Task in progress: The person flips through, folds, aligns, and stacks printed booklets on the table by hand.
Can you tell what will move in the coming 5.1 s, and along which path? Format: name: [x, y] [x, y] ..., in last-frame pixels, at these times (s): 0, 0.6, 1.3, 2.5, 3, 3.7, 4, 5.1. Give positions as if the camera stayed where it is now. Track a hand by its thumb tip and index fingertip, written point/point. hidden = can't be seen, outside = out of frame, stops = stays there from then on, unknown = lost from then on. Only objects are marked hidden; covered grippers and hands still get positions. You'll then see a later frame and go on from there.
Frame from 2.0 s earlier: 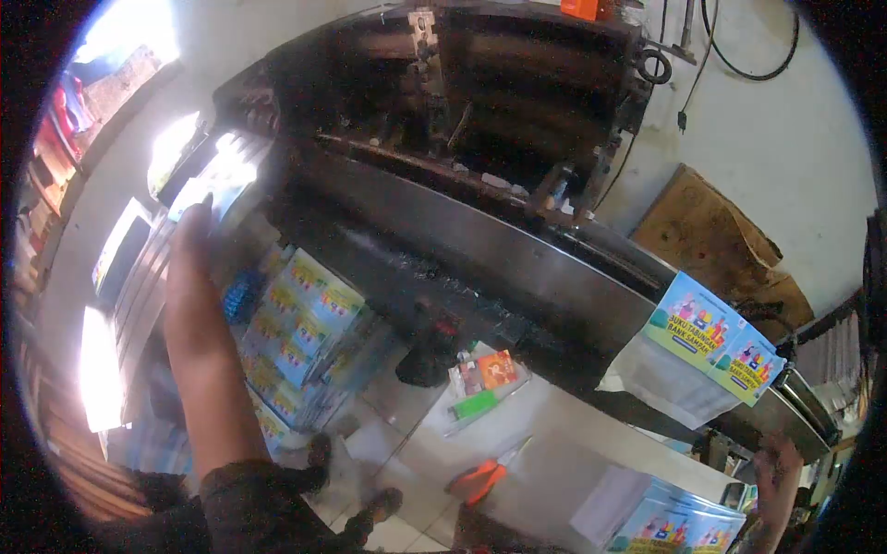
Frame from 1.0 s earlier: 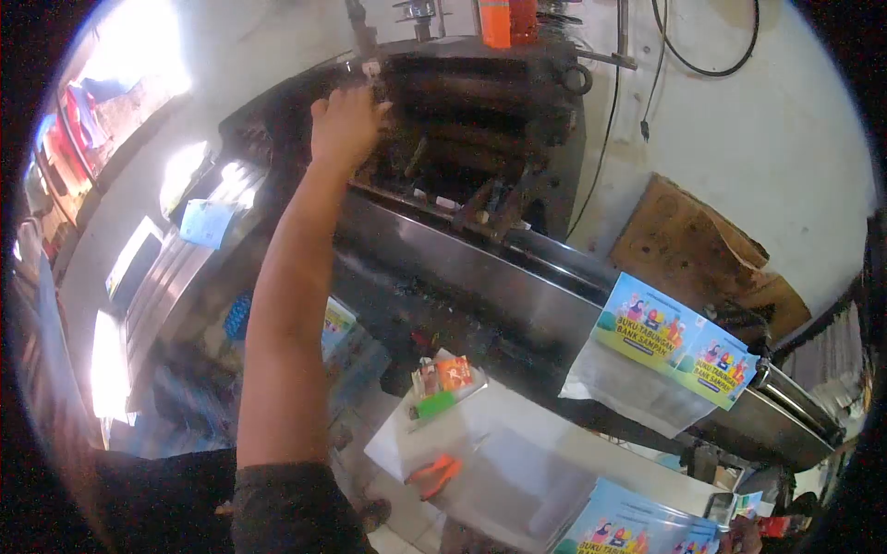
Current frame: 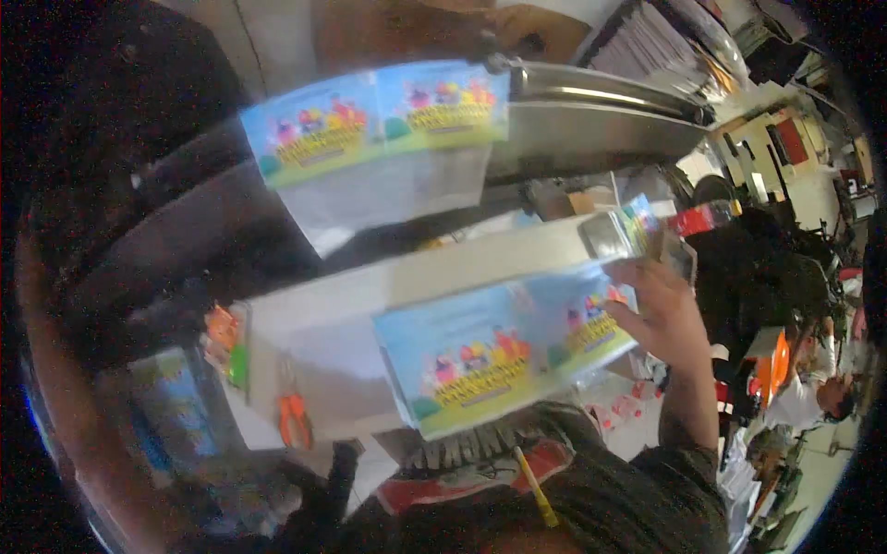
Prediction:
blue and yellow printed booklet: [513, 339] [530, 352] [604, 103] [403, 103] stops
blue and yellow printed booklet: hidden hidden [505, 322] [725, 60] [672, 111] [545, 375] stops
right hand: [607, 311]/[609, 272] [565, 386]/[553, 330] [640, 144]/[629, 120] [739, 111]/[740, 82] [708, 168]/[700, 147] [689, 298]/[691, 272] [691, 308]/[691, 283] [673, 270]/[671, 246]

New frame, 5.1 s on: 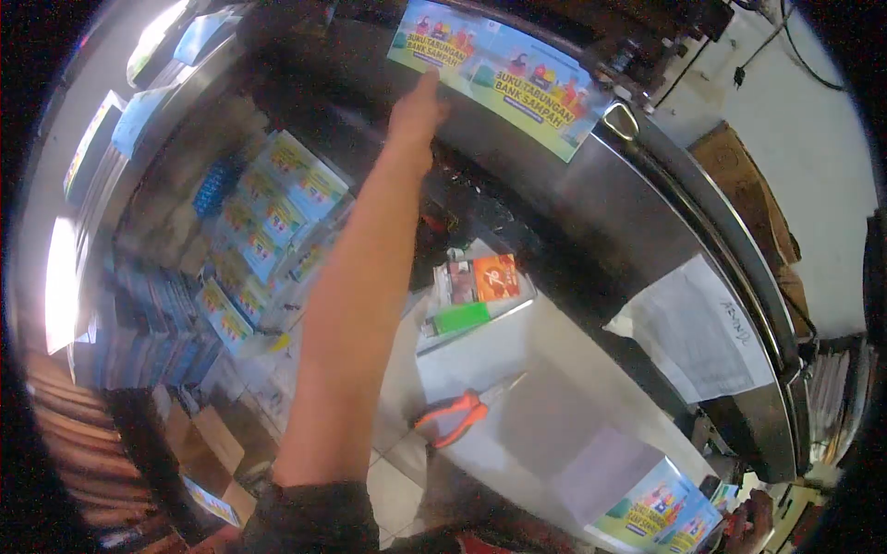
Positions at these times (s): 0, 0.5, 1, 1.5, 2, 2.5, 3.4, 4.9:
blue and yellow printed booklet: [495, 76] [487, 73] [407, 65] outside [698, 510] [690, 508] [651, 539] hidden
left hand: [439, 74]/[431, 89] [429, 60]/[431, 70] [346, 97]/[349, 103] outside/[290, 510] outside [589, 545]/[608, 500] outside/[631, 550] [196, 173]/[187, 168]
right hand: [746, 505]/[753, 493] [747, 494]/[756, 478] [758, 503]/[767, 492] [762, 525]/[787, 520] [742, 552]/[765, 536] [715, 548]/[730, 511] [699, 549]/[718, 516] [707, 499]/[731, 474]

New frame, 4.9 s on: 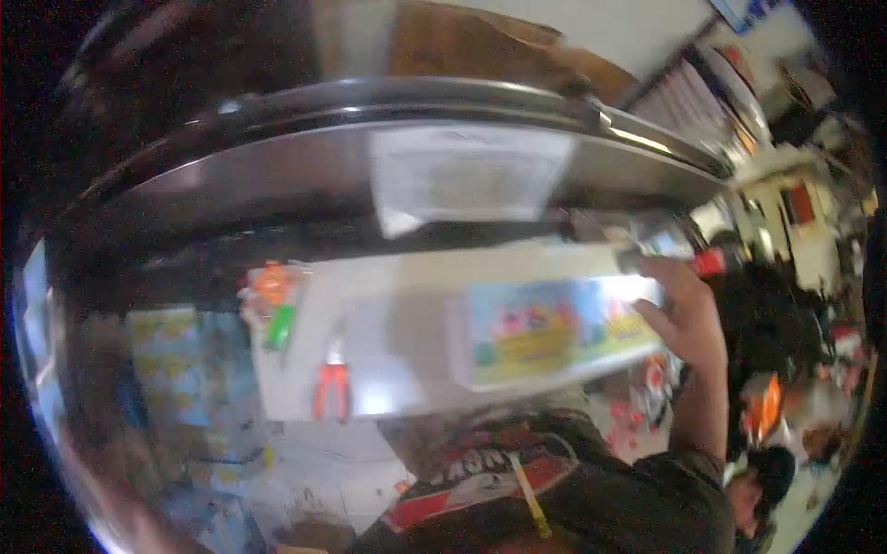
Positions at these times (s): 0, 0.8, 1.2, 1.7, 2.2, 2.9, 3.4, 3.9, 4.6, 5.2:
blue and yellow printed booklet: [565, 328] [560, 313] [413, 42] [175, 166] stops
blue and yellow printed booklet: hidden hidden [558, 310] [575, 320] [591, 336] [695, 105] [700, 183] [661, 232] [679, 198] [632, 431]
left hand: [101, 406]/[95, 409] [423, 329]/[401, 305] [419, 329]/[409, 313] [410, 325]/[402, 311] [415, 327]/[409, 313] [408, 322]/[401, 314] [417, 325]/[409, 316] [404, 324]/[400, 314] [402, 324]/[397, 315] [358, 478]/[389, 388]
right hand: [639, 308]/[644, 267] [646, 332]/[627, 315] [531, 106]/[520, 94] [615, 365]/[607, 322] [611, 371]/[607, 323] [714, 154]/[710, 131] [614, 363]/[617, 316] [641, 228]/[649, 191] [734, 205]/[727, 197] [669, 439]/[664, 446]

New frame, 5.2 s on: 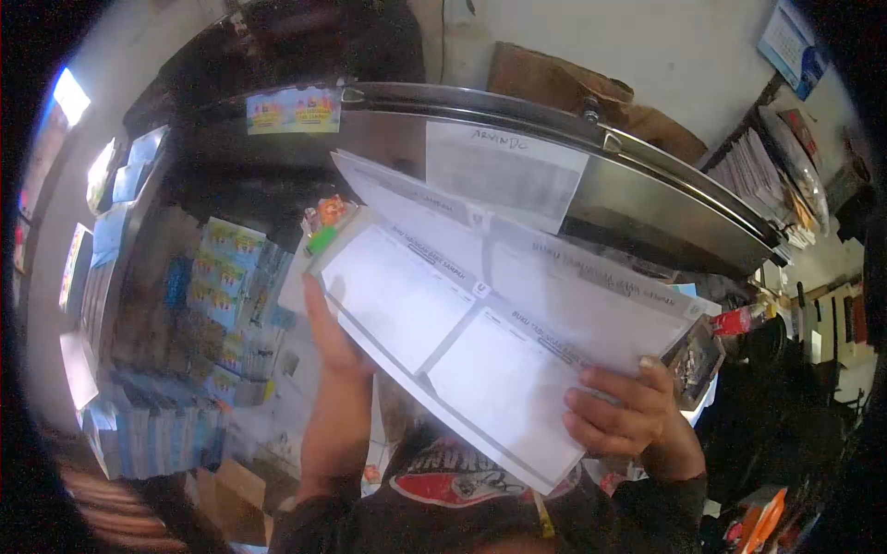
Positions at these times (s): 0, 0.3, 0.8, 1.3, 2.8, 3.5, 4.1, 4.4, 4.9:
blue and yellow printed booklet: [492, 305] [504, 294] [533, 214] [476, 121] stops
blue and yellow printed booklet: [532, 303] [532, 303] [532, 303] [532, 303] [671, 145] [564, 203] stops
blue and yellow printed booklet: hidden hidden hidden hidden [535, 298] [529, 284] [520, 280] [519, 293] [677, 167]
left hand: [297, 279]/[354, 242] [298, 275]/[350, 233] [399, 219]/[392, 203] [417, 84]/[385, 79] [415, 257]/[409, 245] [405, 265]/[399, 255] [413, 259]/[407, 251] stops
right hand: [585, 419]/[573, 418] [605, 398]/[607, 380] [679, 233]/[664, 221] [700, 296]/[702, 280] [707, 190]/[695, 167] [556, 344]/[549, 282] [562, 337]/[551, 279] [601, 286]/[592, 259] [704, 205]/[699, 184]

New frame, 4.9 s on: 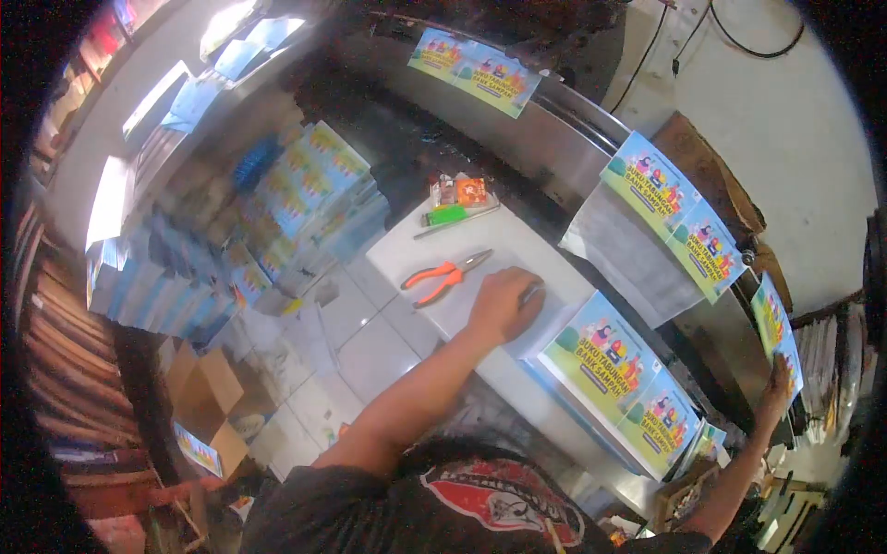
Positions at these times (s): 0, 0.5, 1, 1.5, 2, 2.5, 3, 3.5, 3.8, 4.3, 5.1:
blue and yellow printed booklet: [776, 332] [690, 223] [690, 223] [690, 223] [690, 223] [690, 223] [690, 223] [690, 223] [690, 223] hidden hidden
blue and yellow printed booklet: [624, 384] [626, 382] [691, 358] [772, 340] [675, 218] stops
blue and yellow printed booklet: hidden hidden [622, 383] [622, 383] [625, 377] [817, 311] [776, 366] [617, 112] stops
blue and yellow printed booklet: hidden hidden hidden hidden hidden [625, 384] [625, 384] [623, 375] [614, 383] [621, 387] [657, 206]
right hand: [775, 376]/[781, 355] [617, 438]/[648, 395] [764, 384]/[769, 363] [769, 392]/[774, 366] [622, 442]/[651, 396] [821, 362]/[828, 339] [751, 393]/[758, 372] [622, 443]/[654, 397] [610, 454]/[643, 412] [699, 414]/[706, 391] [634, 437]/[659, 392]

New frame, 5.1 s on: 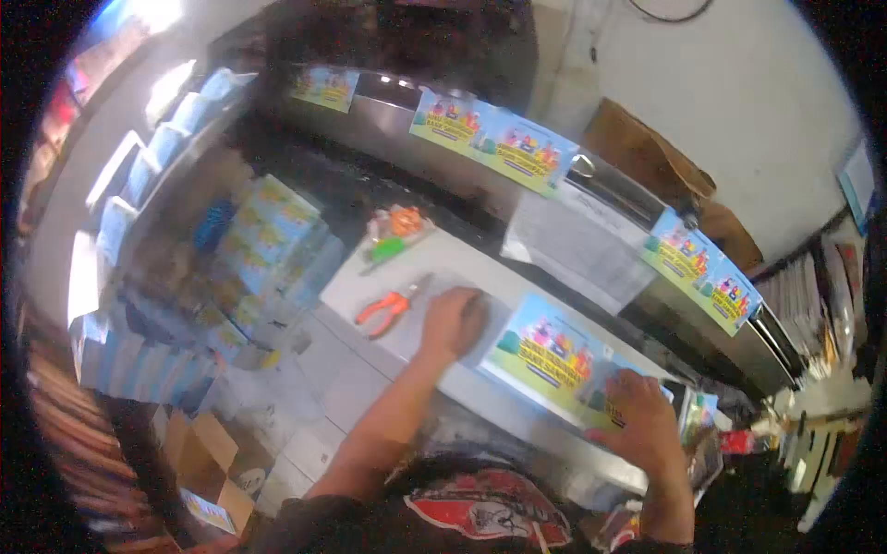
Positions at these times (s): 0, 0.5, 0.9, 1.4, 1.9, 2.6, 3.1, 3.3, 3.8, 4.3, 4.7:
blue and yellow printed booklet: [582, 371] [582, 371] [588, 378] [687, 292] [579, 197] stops
blue and yellow printed booklet: hidden hidden hidden [586, 372] [586, 372] [708, 283] [593, 197] stops
blue and yellow printed booklet: hidden hidden hidden hidden hidden [589, 372] [589, 372] [581, 366] [680, 303] [738, 311] [738, 311]
right hand: [604, 423]/[619, 374] [717, 320]/[735, 300] [599, 431]/[619, 380] [760, 338]/[760, 307] [695, 370]/[698, 346] [768, 321]/[774, 298] [698, 362]/[706, 340] [593, 428]/[615, 382] [748, 330]/[749, 310] [727, 354]/[733, 334] [595, 429]/[616, 382]

